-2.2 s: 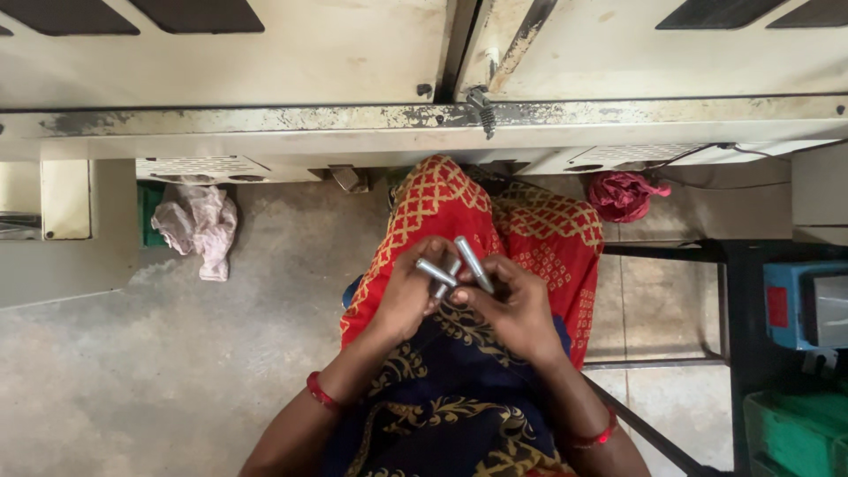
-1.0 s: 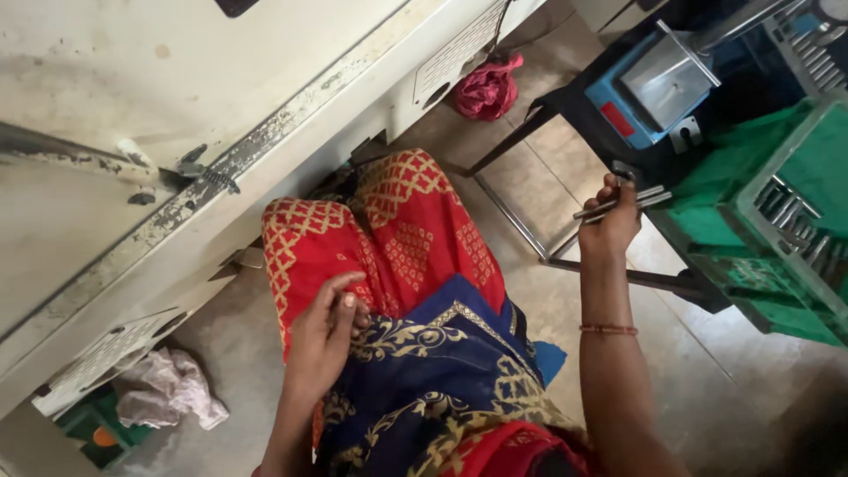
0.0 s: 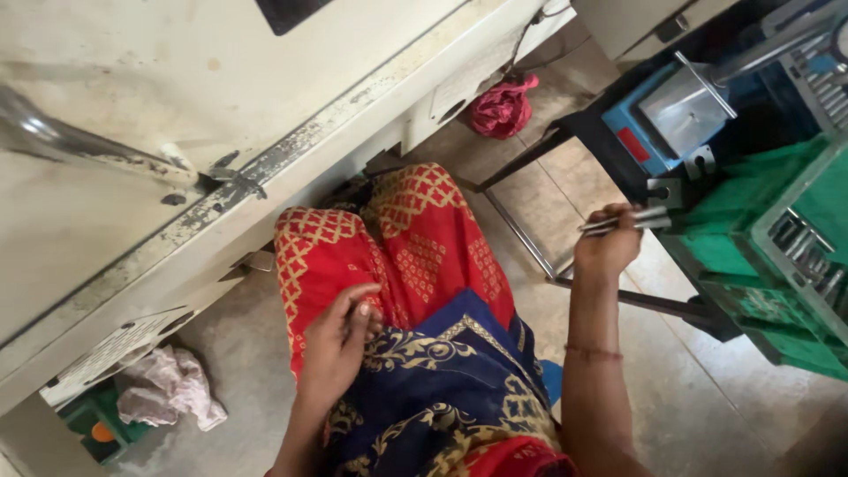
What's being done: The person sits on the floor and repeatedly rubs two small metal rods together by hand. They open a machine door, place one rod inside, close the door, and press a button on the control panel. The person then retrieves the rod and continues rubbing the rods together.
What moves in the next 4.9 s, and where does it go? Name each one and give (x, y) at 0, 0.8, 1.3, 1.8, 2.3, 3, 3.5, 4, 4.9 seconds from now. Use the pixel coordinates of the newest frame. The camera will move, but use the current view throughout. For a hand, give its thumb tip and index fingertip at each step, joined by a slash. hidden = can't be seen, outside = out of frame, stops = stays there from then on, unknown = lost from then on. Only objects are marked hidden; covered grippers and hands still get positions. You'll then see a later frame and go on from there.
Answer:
small steel rod: (623, 219) (265, 357) (248, 371) (250, 369) (265, 353) (265, 352) (272, 352) (275, 348) (283, 360)
small steel rod: (628, 227) (313, 338) (311, 341) (307, 338) (309, 309) (303, 316) (302, 300) (307, 350) (323, 262)
left hand: (366, 306)/(375, 288) (224, 351)/(268, 311) (208, 365)/(259, 323) (220, 367)/(257, 316) (264, 369)/(263, 324) (256, 376)/(256, 328) (273, 377)/(252, 324) (291, 378)/(256, 326) (292, 387)/(258, 327)
right hand: (627, 208)/(625, 204) (336, 357)/(311, 318) (334, 360)/(313, 328) (331, 355)/(313, 324) (303, 337)/(299, 315) (286, 358)/(289, 332) (292, 329)/(285, 300) (303, 348)/(296, 331) (303, 269)/(310, 261)

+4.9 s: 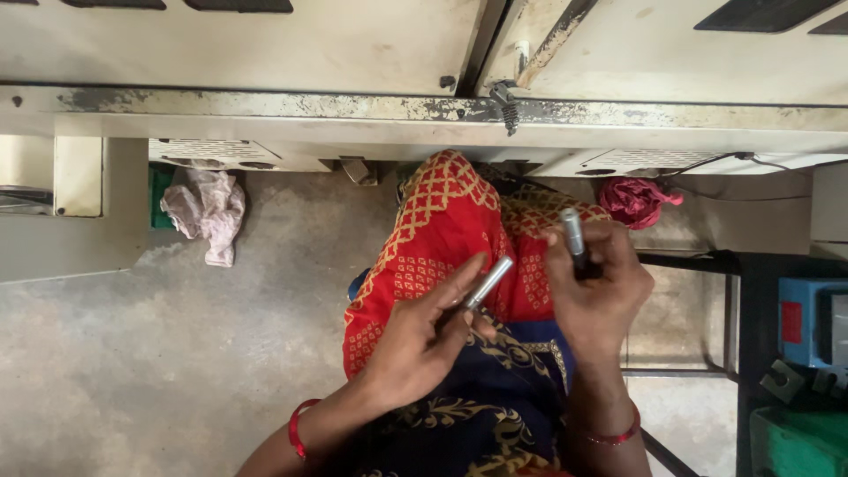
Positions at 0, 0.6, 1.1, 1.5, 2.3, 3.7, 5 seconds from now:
small steel rod: (480, 293) (483, 302) (492, 290) (476, 273) (465, 264) (417, 293) (447, 314)
small steel rod: (575, 244) (527, 268) (533, 262) (527, 274) (490, 255) (463, 304) (534, 297)
left hand: (468, 319)/(480, 253) (471, 294)/(489, 280) (481, 305)/(491, 283) (469, 290)/(481, 278) (469, 280)/(478, 261) (393, 251)/(459, 224) (423, 278)/(491, 250)
right hand: (550, 236)/(563, 235) (512, 287)/(511, 269) (524, 281)/(513, 260) (544, 264)/(513, 232) (495, 274)/(494, 245) (477, 336)/(474, 294) (535, 306)/(532, 254)

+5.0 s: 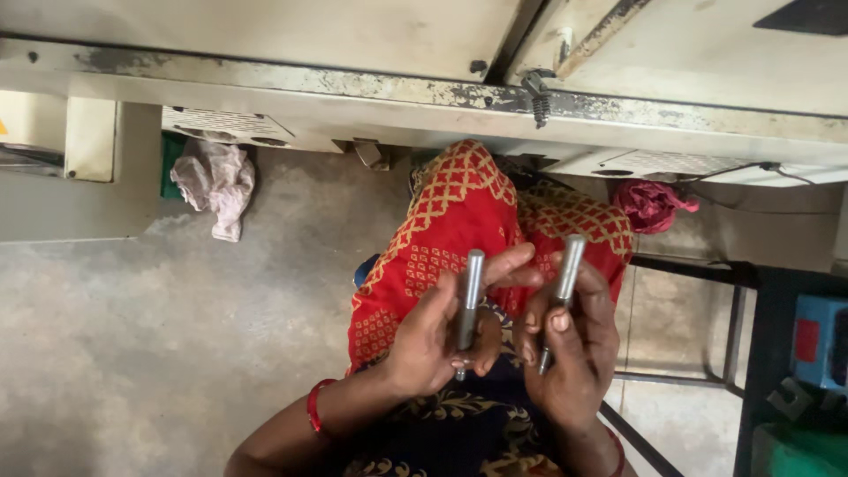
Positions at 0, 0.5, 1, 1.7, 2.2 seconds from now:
small steel rod: (469, 313) (479, 306) (529, 296) (520, 295) (509, 298)
small steel rod: (560, 302) (553, 275) (586, 273) (570, 279) (570, 271)
left hand: (448, 275)/(517, 251) (473, 281)/(513, 263) (495, 317)/(511, 287) (502, 310)/(495, 296) (489, 299)/(497, 294)
right hand: (561, 312)/(561, 258) (531, 296)/(529, 267) (569, 289)/(548, 273) (539, 297)/(529, 279) (537, 289)/(527, 273)

